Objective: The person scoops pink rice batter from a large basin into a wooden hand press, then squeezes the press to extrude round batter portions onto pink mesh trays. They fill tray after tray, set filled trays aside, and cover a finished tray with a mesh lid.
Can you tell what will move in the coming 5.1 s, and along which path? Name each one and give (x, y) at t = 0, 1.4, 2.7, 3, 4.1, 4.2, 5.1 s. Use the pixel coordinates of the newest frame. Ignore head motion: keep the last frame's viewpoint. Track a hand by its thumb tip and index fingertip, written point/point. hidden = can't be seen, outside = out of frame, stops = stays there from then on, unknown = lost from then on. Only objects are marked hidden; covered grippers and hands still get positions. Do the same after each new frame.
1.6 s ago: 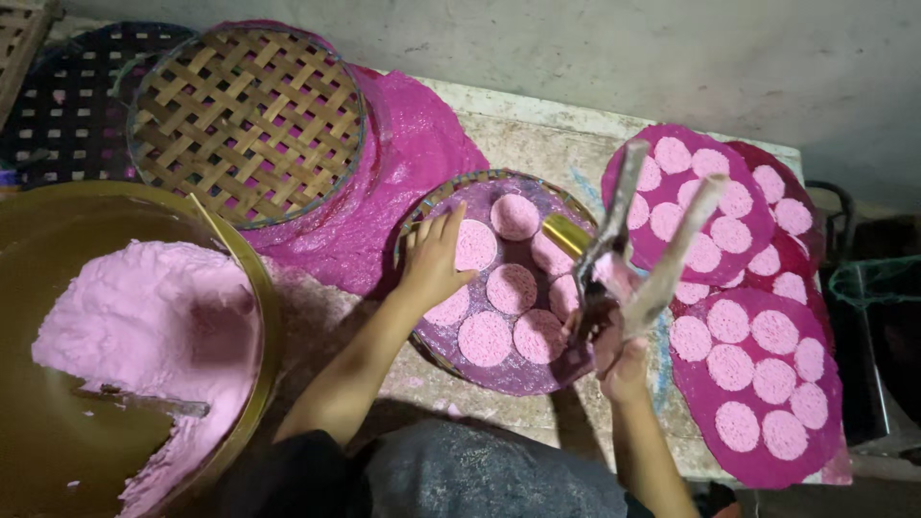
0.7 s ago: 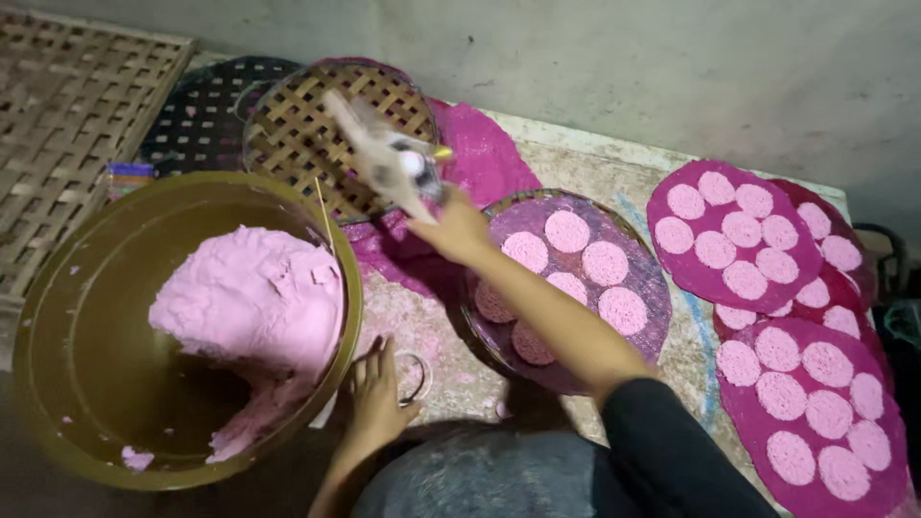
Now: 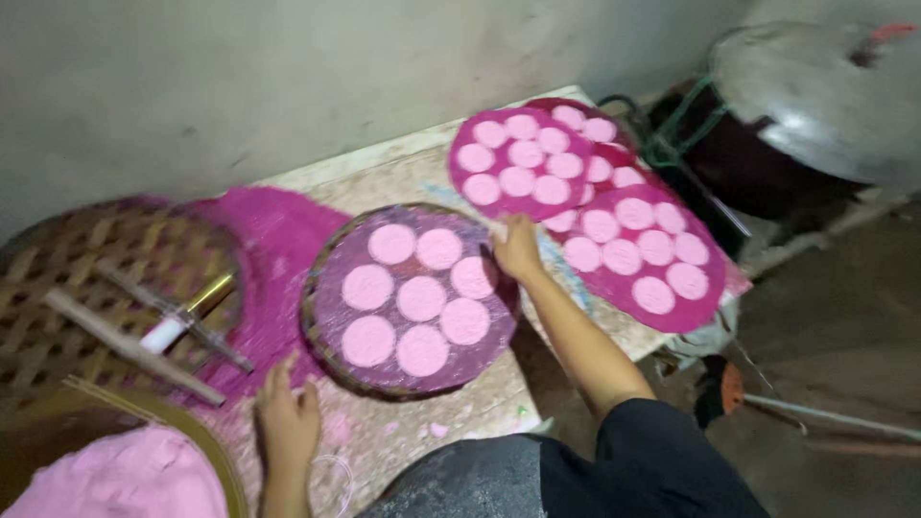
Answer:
purple mesh sheet with batter rounds: (414, 298) (440, 254) (571, 188) stops
left hand: (310, 382)/(294, 355) (437, 207)/(428, 209) (455, 277)/(448, 265) (488, 262)/(483, 251) (587, 236)/(581, 226) (591, 234)/(585, 224) (466, 265)/(454, 255)
right hand: (489, 227)/(497, 208) (568, 180)/(568, 180) (738, 287)/(738, 284) (800, 200)/(801, 194) (817, 135)/(821, 134) (778, 150)/(781, 150) (517, 250)/(508, 249)

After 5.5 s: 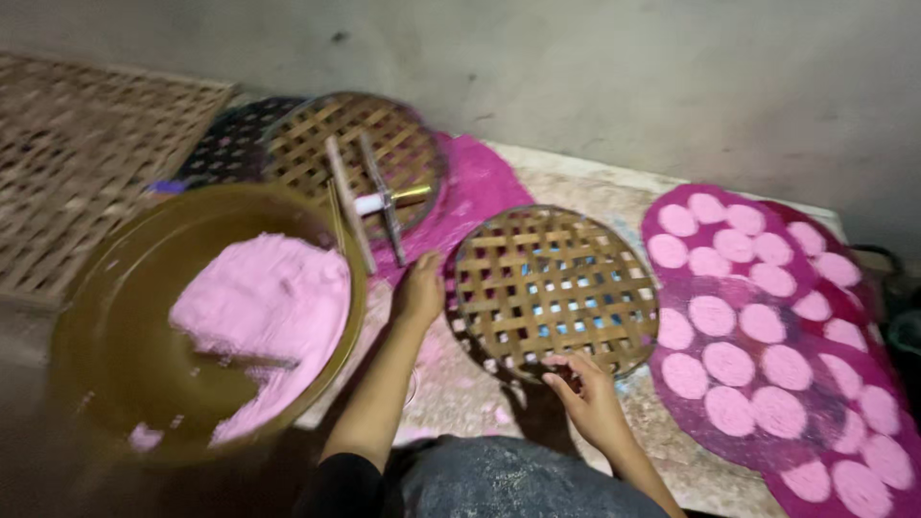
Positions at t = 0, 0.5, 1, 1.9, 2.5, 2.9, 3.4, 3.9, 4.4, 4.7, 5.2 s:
round woven bamboo tray: (553, 295) (523, 311) (531, 302) (509, 294) (518, 294) (519, 291) (522, 294) (522, 294) (522, 294) (528, 294) (539, 295)
round magenta mesh sheet: (468, 194) (450, 208) (454, 142) (530, 289) (560, 297) (567, 290) (566, 287) (569, 282) (540, 299) (548, 301) (557, 280)
left hand: (445, 264)/(445, 237) (410, 214)/(406, 218) (425, 155)/(418, 150) (544, 380)/(546, 357) (476, 324)/(445, 275) (507, 265)/(479, 253) (498, 268)/(486, 243) (497, 259)/(485, 236) (457, 283)/(416, 255) (482, 304)/(464, 276) (462, 318)/(443, 288)
right hand: (547, 376)/(547, 359) (586, 389)/(617, 380) (582, 383)/(599, 374) (595, 307)/(621, 294) (653, 296)/(664, 293) (642, 268)/(669, 255) (642, 249)/(654, 255) (658, 239)/(665, 224) (610, 251)/(624, 230) (632, 274)/(652, 256) (452, 243)/(471, 200)

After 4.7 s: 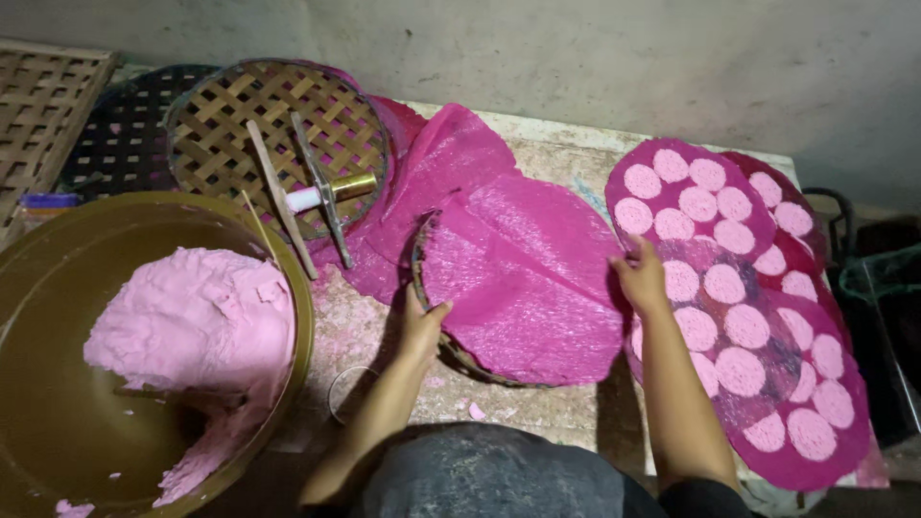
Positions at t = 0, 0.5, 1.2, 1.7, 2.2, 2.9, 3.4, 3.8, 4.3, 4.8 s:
wooden hand press with brass nozzle: (305, 199) (305, 199) (344, 172) (656, 248) (547, 292) (515, 270) (496, 265) (511, 258) (504, 275) (626, 278)
white ring mold: (355, 394) (355, 394) (358, 388) (492, 304) (492, 308) (492, 308) (492, 308) (492, 308) (492, 308) (500, 309)
left hand: (456, 295)/(433, 264) (436, 313)/(412, 283) (349, 384)/(341, 390) (486, 289)/(465, 281) (431, 227)/(465, 199) (414, 235)/(426, 231) (381, 211)/(407, 215) (401, 203)/(429, 207) (388, 205)/(432, 199) (492, 343)/(474, 306)
right hand: (608, 248)/(628, 227) (417, 235)/(434, 184) (343, 228)/(366, 185) (642, 342)/(631, 303) (604, 289)/(585, 336) (556, 272)/(573, 319) (531, 280)/(532, 303) (549, 267)/(560, 299) (547, 290)/(534, 298) (666, 331)/(611, 325)

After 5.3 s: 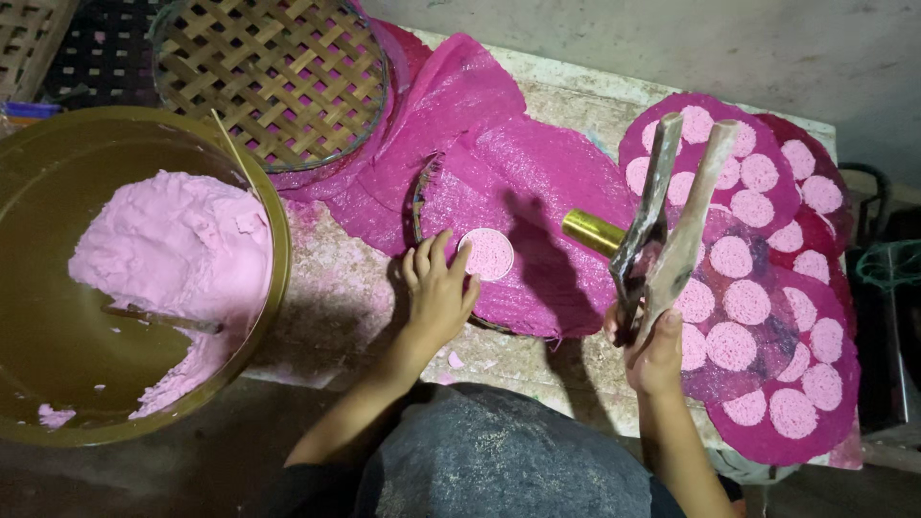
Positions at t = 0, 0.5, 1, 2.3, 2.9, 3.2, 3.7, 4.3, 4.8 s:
wooden hand press with brass nozzle: (648, 259) (656, 267) (665, 278) (526, 240) (512, 227) (488, 217) (549, 204) outside (442, 344)
left hand: (476, 277)/(464, 239) (499, 285)/(461, 205) (428, 228)/(402, 193) (395, 147)/(442, 164) (389, 153)/(426, 173) (358, 133)/(401, 164) (506, 220)/(527, 182) (412, 514)/(445, 483) (379, 388)/(430, 364)
right hand: (681, 316)/(626, 295) (685, 327)/(629, 305) (690, 342)/(635, 318) (573, 242)/(578, 287) (546, 233)/(565, 253) (521, 235)/(532, 240) (597, 241)/(604, 230) outside/(541, 499) (565, 242)/(555, 235)

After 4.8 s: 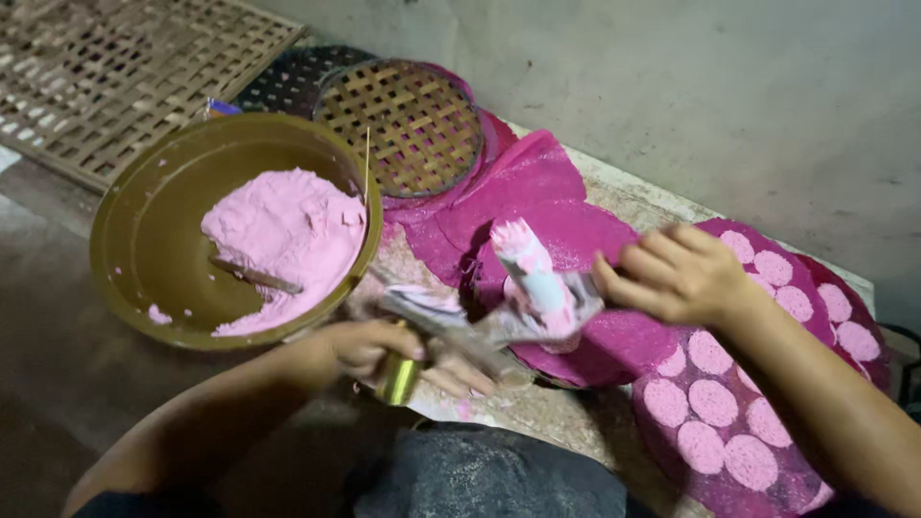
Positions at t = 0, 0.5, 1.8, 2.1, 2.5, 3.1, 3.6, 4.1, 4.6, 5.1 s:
wooden hand press with brass nozzle: (482, 328) (416, 273) (151, 237) (160, 237) (144, 210) (203, 219) (193, 212) (221, 201) (268, 237) (211, 235)
flat metal batter knife: (256, 275) (256, 275) (264, 269) (270, 272) (286, 226) (260, 198) (254, 194) (303, 203) (293, 233) (227, 225)
left hand: (421, 353)/(465, 350) (401, 324)/(415, 322) (192, 259)/(191, 254) (201, 258)/(201, 261) (186, 234)/(163, 205) (224, 225)/(200, 192) (218, 228)/(199, 203) (252, 227)/(200, 173) (252, 243)/(241, 194) (233, 254)/(228, 230)
right hand: (598, 269)/(591, 258) (467, 274)/(464, 273) (284, 279)/(281, 276) (307, 299)/(302, 296) (309, 228)/(288, 222) (287, 200)/(297, 201) (304, 219)/(296, 202) (319, 246)/(309, 217) (307, 239)/(319, 247) (291, 223)/(303, 219)

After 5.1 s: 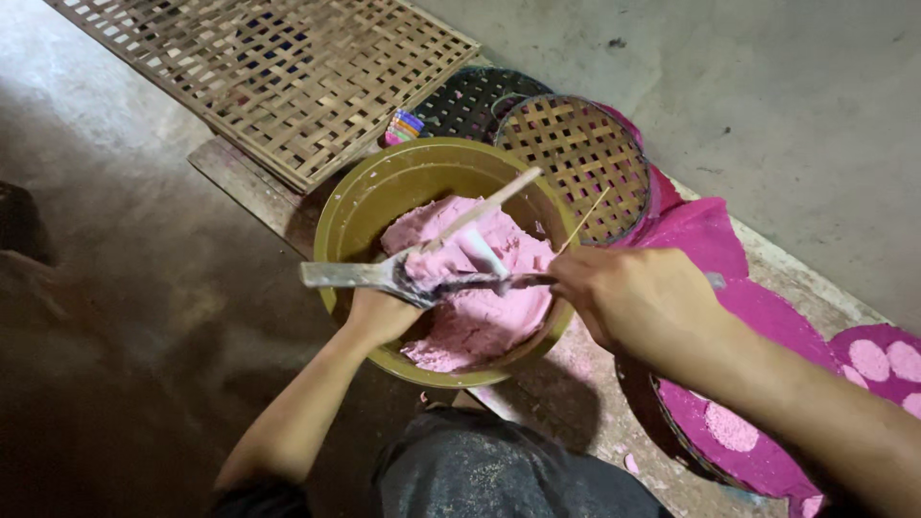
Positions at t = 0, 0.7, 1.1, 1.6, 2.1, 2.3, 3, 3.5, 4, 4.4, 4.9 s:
wooden hand press with brass nozzle: (424, 263) (440, 279) (400, 246) (413, 225) (354, 173) (515, 286) (714, 483) (832, 454) (786, 394) (777, 393) (886, 505)
round woven bamboo tray: (741, 394) (741, 394) (741, 394) (741, 394) (741, 394) (741, 394) (741, 394) (741, 394) (741, 394) (741, 394) (707, 402)
round magenta mesh sheet: (758, 377) (758, 377) (758, 377) (758, 377) (758, 377) (758, 377) (758, 377) (758, 377) (758, 377) (758, 377) (725, 397)
flat metal batter knife: (504, 281) (498, 288) (522, 273) (496, 248) (468, 314) (463, 320) (446, 340) stops
left hand: (446, 288)/(437, 259) (459, 292)/(444, 243) (432, 269)/(424, 244) (434, 256)/(419, 212) (378, 221)/(375, 209) (497, 342)/(512, 334) (713, 509)/(717, 486) (776, 318)/(854, 303) (728, 280)/(751, 285) (741, 276)/(769, 290) (661, 319)/(658, 297)
right hand: (567, 291)/(575, 286) (528, 305)/(526, 294) (549, 303)/(540, 280) (514, 289)/(510, 267) (482, 319)/(470, 285) (613, 281)/(608, 207) outside/(811, 472) outside (834, 447)/(774, 485) (811, 447)/(764, 484) outside/(812, 501)

